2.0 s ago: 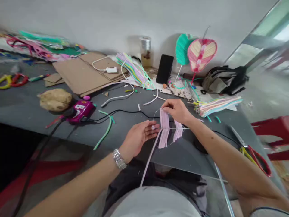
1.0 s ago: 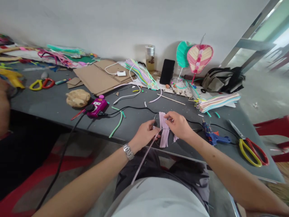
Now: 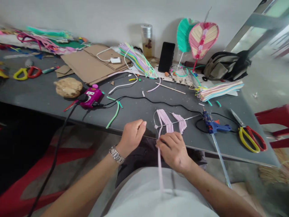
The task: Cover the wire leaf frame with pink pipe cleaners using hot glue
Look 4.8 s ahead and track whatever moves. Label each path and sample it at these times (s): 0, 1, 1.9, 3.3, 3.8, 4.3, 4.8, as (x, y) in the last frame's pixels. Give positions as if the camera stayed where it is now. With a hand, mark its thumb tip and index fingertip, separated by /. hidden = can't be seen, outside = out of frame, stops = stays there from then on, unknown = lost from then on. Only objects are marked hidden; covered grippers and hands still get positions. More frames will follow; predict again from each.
long pink pipe cleaner: (160, 160) (164, 158) (168, 158) (169, 157) (169, 157) (169, 158) (169, 155)
left hand: (144, 123)/(140, 134) (158, 130)/(165, 122) (159, 131)/(164, 124) (161, 138)/(165, 129) (162, 139)/(167, 129) stops
right hand: (159, 144)/(157, 144) (160, 146)/(162, 133) (170, 142)/(162, 140) (168, 134)/(167, 130) (168, 134)/(166, 128) (164, 134)/(165, 129) (223, 136)/(217, 125)

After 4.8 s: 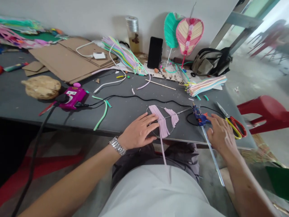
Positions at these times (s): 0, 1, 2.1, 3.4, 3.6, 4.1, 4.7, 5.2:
blue hot glue gun: (201, 118) hidden (172, 132) (171, 132) (171, 133) (170, 133) (173, 132) (207, 123)
left hand: (156, 137)/(160, 126) (155, 122)/(157, 122) stops

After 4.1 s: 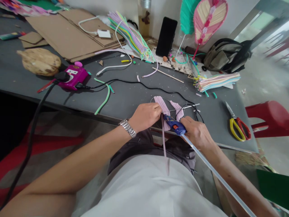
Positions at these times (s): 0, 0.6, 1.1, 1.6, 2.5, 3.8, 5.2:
blue hot glue gun: (176, 126) (181, 125) (215, 120) (219, 121) stops
right hand: (178, 127)/(182, 131) (183, 129)/(183, 129) (214, 127)/(216, 120) (221, 129)/(224, 119) (206, 123)/(200, 116) (172, 119)/(165, 113) (171, 120)/(165, 114)

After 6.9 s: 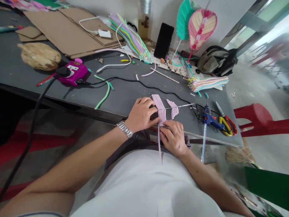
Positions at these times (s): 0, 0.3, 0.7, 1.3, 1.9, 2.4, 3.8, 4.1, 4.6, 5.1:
blue hot glue gun: (209, 118) (209, 118) (209, 118) (209, 118) (209, 118) (209, 118) (209, 118) (211, 117) (214, 112) (185, 118)
long pink pipe cleaner: (159, 139) (160, 140) (168, 136) (170, 139) (171, 139) (172, 134) (167, 123) (163, 120) (165, 127) (167, 134)
left hand: (161, 118)/(157, 113) (161, 118)/(157, 113) (163, 117)/(159, 110) (159, 121)/(161, 123) (158, 119)/(162, 123) (157, 119)/(162, 122) (162, 120)/(162, 124) (163, 121)/(162, 123) (160, 124)/(164, 122) (158, 126)/(164, 124)
right hand: (163, 131)/(160, 130) (161, 130)/(159, 130) (165, 126)/(162, 127) (165, 128)/(162, 129) (166, 128)/(163, 130) (166, 126)/(163, 127) (214, 125)/(211, 114) (213, 123)/(212, 115) (208, 119)/(202, 118) (186, 124)/(190, 129)

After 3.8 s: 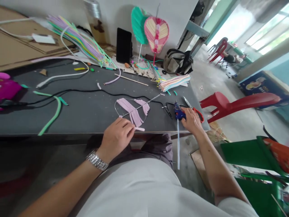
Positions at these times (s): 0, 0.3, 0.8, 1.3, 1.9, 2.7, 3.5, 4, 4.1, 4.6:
blue hot glue gun: (179, 113) (181, 112) (177, 109) (154, 119) (152, 121) (150, 121) stops
long pink pipe cleaner: (139, 128) (135, 125) (138, 132) (140, 139) stops
left hand: (133, 126)/(134, 130) (134, 127)/(134, 129) (132, 130)/(135, 128) (131, 133)/(136, 130) stops
right hand: (184, 118)/(181, 109) (184, 116)/(182, 109) (174, 115)/(170, 115) (156, 125)/(161, 128) (154, 127)/(161, 128) stops

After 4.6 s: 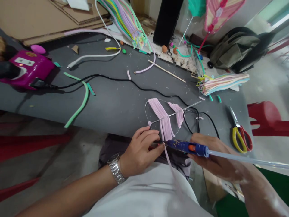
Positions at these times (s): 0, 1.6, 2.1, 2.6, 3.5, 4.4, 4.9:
blue hot glue gun: (189, 148) (189, 149) (252, 128) (231, 130) (229, 127) stops
long pink pipe cleaner: (169, 161) (169, 162) (172, 162) (167, 163) (185, 163) (190, 152) (179, 129)
left hand: (158, 147)/(164, 146) (157, 147)/(164, 147) (157, 146)/(165, 148) (157, 146)/(166, 146) (161, 141)/(166, 141) stops
right hand: (190, 153)/(200, 156) (190, 155)/(198, 158) (233, 132)/(233, 130) (235, 139)/(237, 138) (175, 148)/(170, 148) (175, 140)/(171, 144) (169, 133)/(170, 139)

